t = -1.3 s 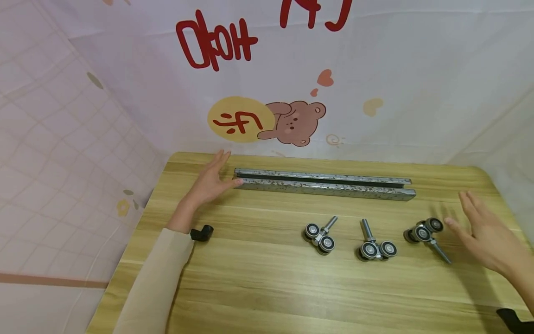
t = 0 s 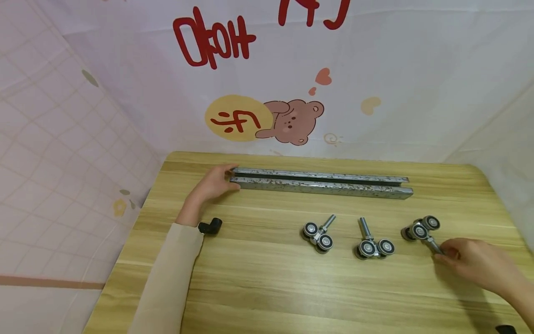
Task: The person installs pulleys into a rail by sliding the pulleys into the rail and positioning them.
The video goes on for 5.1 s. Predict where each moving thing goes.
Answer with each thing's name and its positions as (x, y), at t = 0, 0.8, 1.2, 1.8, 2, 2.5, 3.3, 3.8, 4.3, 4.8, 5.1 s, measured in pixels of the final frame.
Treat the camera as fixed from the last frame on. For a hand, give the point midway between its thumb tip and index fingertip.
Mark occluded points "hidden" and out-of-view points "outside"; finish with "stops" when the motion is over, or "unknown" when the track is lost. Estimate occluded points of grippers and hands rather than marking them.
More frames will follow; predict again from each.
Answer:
metal four-wheel pulley with bolt: (423, 231) (423, 229) (419, 225) (414, 220) (411, 218) (407, 216) (405, 217) (417, 215) (430, 209) (434, 200) (433, 194)
right hand: (440, 259) (446, 254) (447, 246) (441, 231) (437, 225) (427, 214) (423, 209) (437, 207) (452, 200) (458, 191) (457, 184)

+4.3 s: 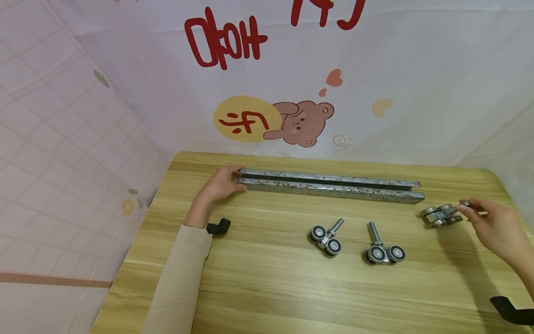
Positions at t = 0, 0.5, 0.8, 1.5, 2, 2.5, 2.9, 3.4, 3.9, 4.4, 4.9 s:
metal four-wheel pulley with bolt: (442, 214) (446, 205) (446, 199) (439, 193) (433, 193) (428, 193) (425, 192) (421, 192) (415, 189) (407, 187) (400, 186)
right hand: (466, 205) (472, 196) (471, 189) (461, 182) (450, 181) (441, 183) (436, 182) (431, 182) (424, 182) (417, 181) (408, 180)

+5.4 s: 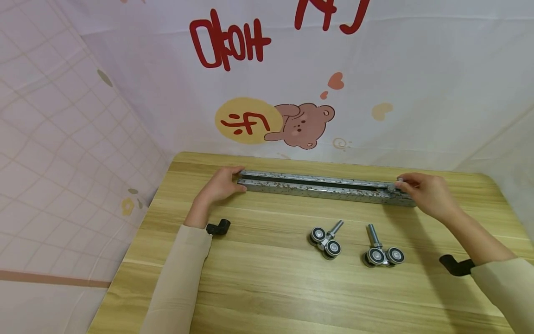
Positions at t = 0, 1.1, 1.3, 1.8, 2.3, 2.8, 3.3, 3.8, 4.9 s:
metal four-wheel pulley with bolt: (391, 188) (375, 186) (371, 186) (363, 185) (354, 184) (347, 184) (339, 183) (330, 182) (309, 181)
right hand: (400, 182) (383, 181) (379, 180) (369, 180) (360, 179) (351, 179) (343, 179) (333, 179) (311, 177)

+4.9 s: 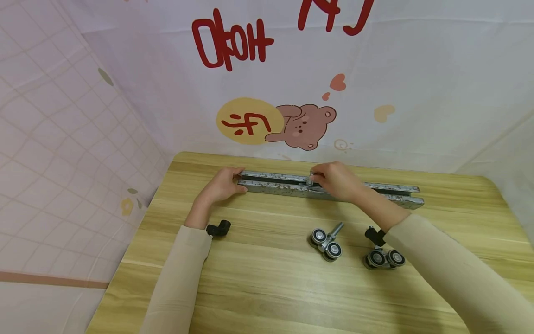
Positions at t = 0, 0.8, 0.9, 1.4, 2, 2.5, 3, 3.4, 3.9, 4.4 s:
metal four-wheel pulley with bolt: (310, 182) (296, 180) (293, 180) (284, 179) (276, 178) (270, 178) stops
right hand: (312, 179) (296, 177) (294, 177) (284, 176) (275, 175) (269, 175) (268, 174) (273, 174) (307, 182) (345, 199)

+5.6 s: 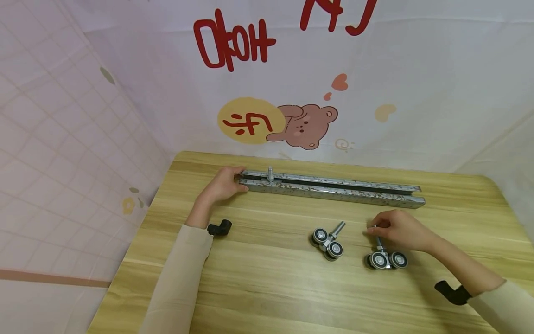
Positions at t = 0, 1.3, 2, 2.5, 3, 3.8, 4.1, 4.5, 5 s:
metal four-wheel pulley with bolt: (385, 256) (380, 254) (385, 250) (402, 244) (420, 235) (439, 222) (443, 217) (446, 209) (440, 203)
right hand: (370, 232) (391, 246) (391, 245) (414, 236) (437, 225) (458, 210) (463, 205) (465, 196) (457, 188)

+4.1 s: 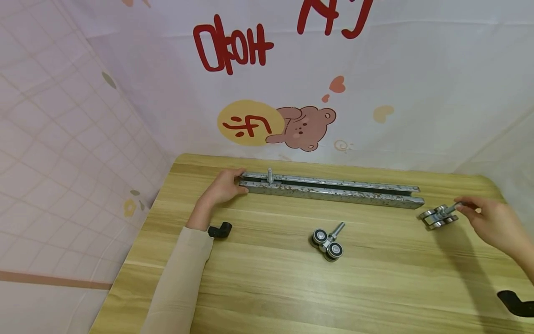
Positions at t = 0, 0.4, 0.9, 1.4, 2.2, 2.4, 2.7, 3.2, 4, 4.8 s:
metal four-wheel pulley with bolt: (440, 216) (443, 208) (437, 202) (432, 199) (426, 196) (424, 197) (422, 196) (412, 193) (397, 191) (380, 189)
right hand: (461, 204) (464, 196) (456, 188) (449, 183) (438, 183) (435, 184) (432, 185) (420, 184) (405, 183) (388, 182)

